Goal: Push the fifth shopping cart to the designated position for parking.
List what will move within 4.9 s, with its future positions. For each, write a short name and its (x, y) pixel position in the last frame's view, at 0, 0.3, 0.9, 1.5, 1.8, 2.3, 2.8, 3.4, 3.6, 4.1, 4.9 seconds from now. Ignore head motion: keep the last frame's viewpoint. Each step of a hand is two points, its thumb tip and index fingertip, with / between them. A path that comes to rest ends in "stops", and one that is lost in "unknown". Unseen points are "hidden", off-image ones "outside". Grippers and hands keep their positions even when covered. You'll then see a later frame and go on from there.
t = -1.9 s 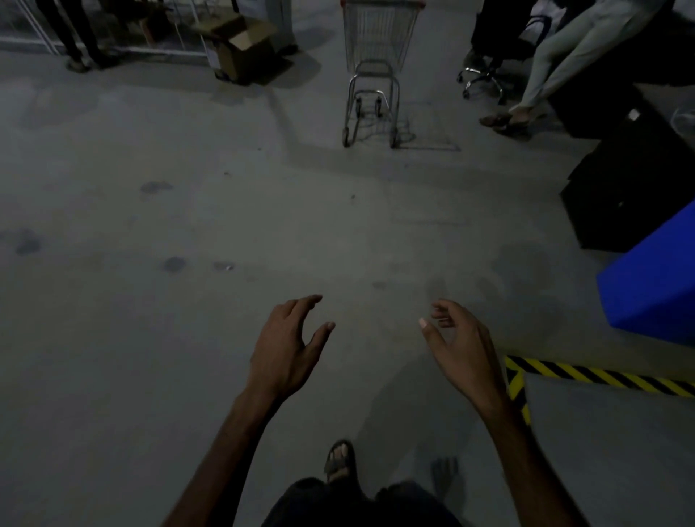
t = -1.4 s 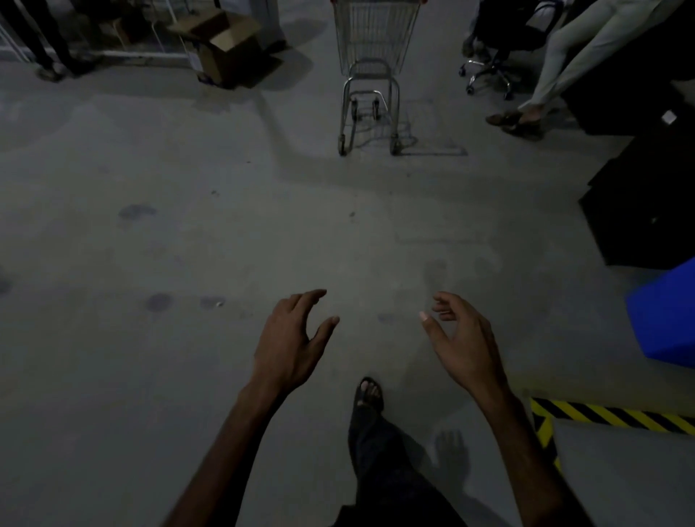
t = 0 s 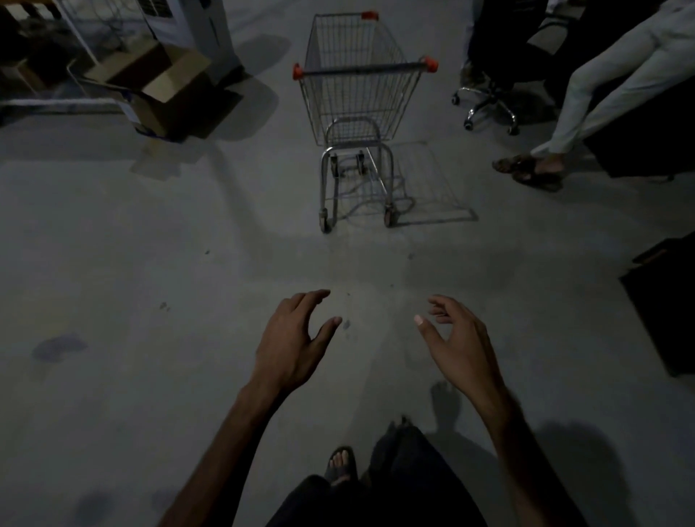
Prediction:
wire shopping cart with one orange front corner: (358, 103) (358, 103) (358, 103) (358, 103) (356, 105) (357, 106) (398, 118) (472, 179) (490, 222) (499, 375) outside
left hand: (336, 316)/(326, 292) (344, 237)/(332, 221) (350, 127)/(340, 118) (331, 70)/(326, 60) (335, 67)/(328, 72) (342, 71)/(320, 76) (333, 72)/(313, 75) (357, 101)/(350, 104) (361, 125)/(360, 130) (340, 223)/(360, 214) (322, 473)/(375, 444)
right hand: (420, 316)/(427, 300) (416, 234)/(422, 225) (404, 118)/(409, 113) (377, 58)/(382, 54) (381, 62)/(393, 62) (379, 62)/(400, 75) (366, 76)/(388, 91) (373, 121)/(378, 145) (370, 156)/(370, 196) (328, 272)/(310, 316) outside

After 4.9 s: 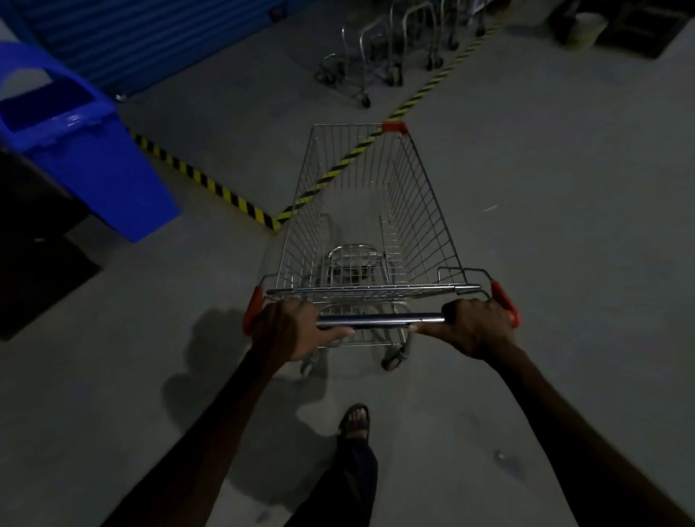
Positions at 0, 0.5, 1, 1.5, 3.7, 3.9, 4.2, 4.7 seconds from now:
wire shopping cart with one orange front corner: (364, 230) (419, 169) (450, 119) (451, 82) outside outside outside outside
left hand: (351, 332)/(306, 330) (412, 237)/(368, 239) (454, 160)/(413, 167) (463, 114)/(428, 126) unknown
right hand: (413, 326)/(456, 331) (462, 234)/(499, 252) (494, 159)/(522, 176) (499, 106)/(522, 123) outside outside outside outside

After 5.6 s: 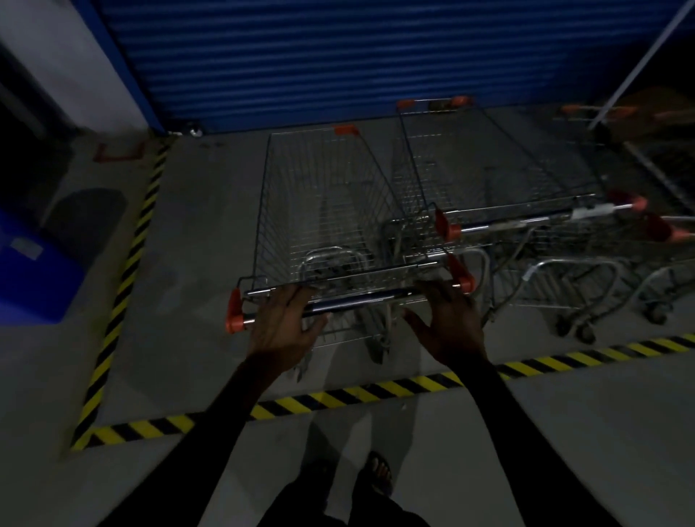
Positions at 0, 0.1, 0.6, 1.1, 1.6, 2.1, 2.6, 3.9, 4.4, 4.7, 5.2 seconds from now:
left hand: (325, 312)/(315, 293) (330, 316)/(325, 299) (384, 399)/(387, 386) outside unknown
right hand: (404, 310)/(418, 284) (412, 318)/(429, 297) (463, 446)/(480, 441) outside unknown

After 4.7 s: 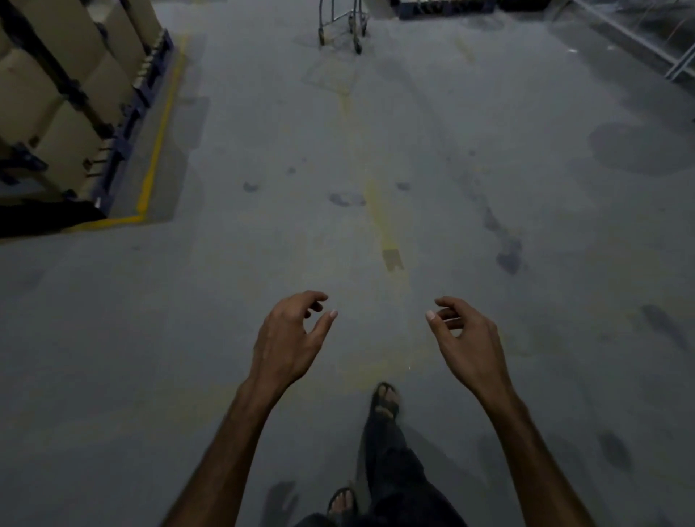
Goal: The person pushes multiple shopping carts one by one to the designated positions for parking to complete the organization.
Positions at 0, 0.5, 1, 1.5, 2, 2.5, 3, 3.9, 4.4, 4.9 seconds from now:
left hand: (333, 310)/(325, 298) (362, 165)/(355, 161) (338, 103)/(332, 102) (322, 40)/(318, 41) (332, 1)/(329, 2) outside outside outside outside outside
right hand: (431, 312)/(437, 302) (425, 172)/(428, 171) (394, 104)/(396, 104) (368, 40)/(371, 42) (370, 4)/(372, 6) outside outside outside outside outside

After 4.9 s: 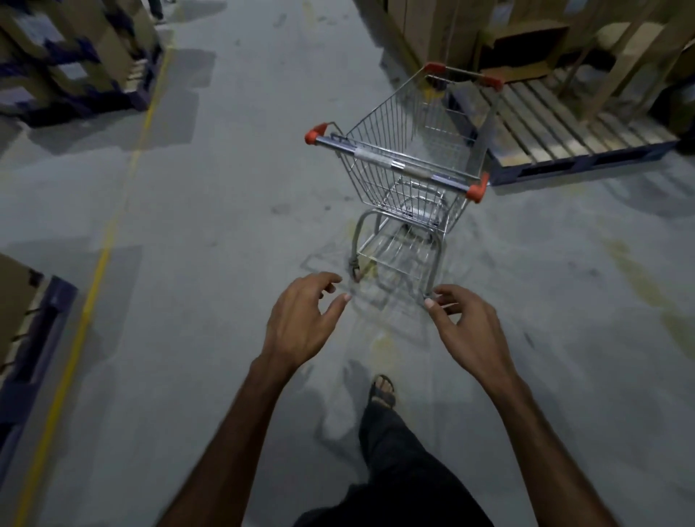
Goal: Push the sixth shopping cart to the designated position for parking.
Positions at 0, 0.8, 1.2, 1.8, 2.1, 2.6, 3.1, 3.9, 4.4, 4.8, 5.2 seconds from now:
wire shopping cart with white handle label: (415, 174) (417, 110) (403, 100) (396, 133) (400, 191) (422, 349) outside outside hidden hidden hidden
left hand: (345, 293)/(337, 279) (367, 154)/(357, 151) (356, 157)/(330, 159) (327, 185)/(312, 181) (308, 239)/(300, 224) (302, 319)/(324, 286) (271, 429)/(338, 407) outside outside unknown
right hand: (428, 299)/(434, 289) (417, 170)/(432, 182) (391, 161)/(419, 194) (353, 206)/(380, 234) (325, 270)/(355, 318) (280, 366)/(281, 437) (212, 460)/(181, 511) outside outside unknown

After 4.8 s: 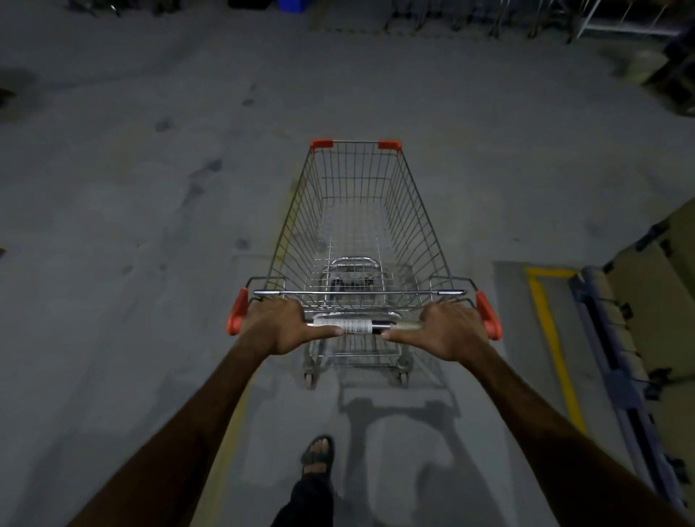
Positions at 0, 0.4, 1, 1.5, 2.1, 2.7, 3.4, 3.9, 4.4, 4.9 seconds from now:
wire shopping cart with white handle label: (356, 239) (355, 158) (375, 84) (375, 42) (369, 5) outside outside outside outside outside
left hand: (343, 331)/(289, 340) (342, 229)/(301, 235) (357, 134)/(325, 144) (364, 84)/(338, 95) (360, 38)/(339, 45) (360, 7)/(342, 19) outside outside outside outside
right hand: (383, 337)/(434, 338) (373, 231)/(415, 246) (383, 134)/(412, 149) (384, 78)/(408, 93) (375, 37)/(396, 51) outside/(391, 24) outside outside outside outside

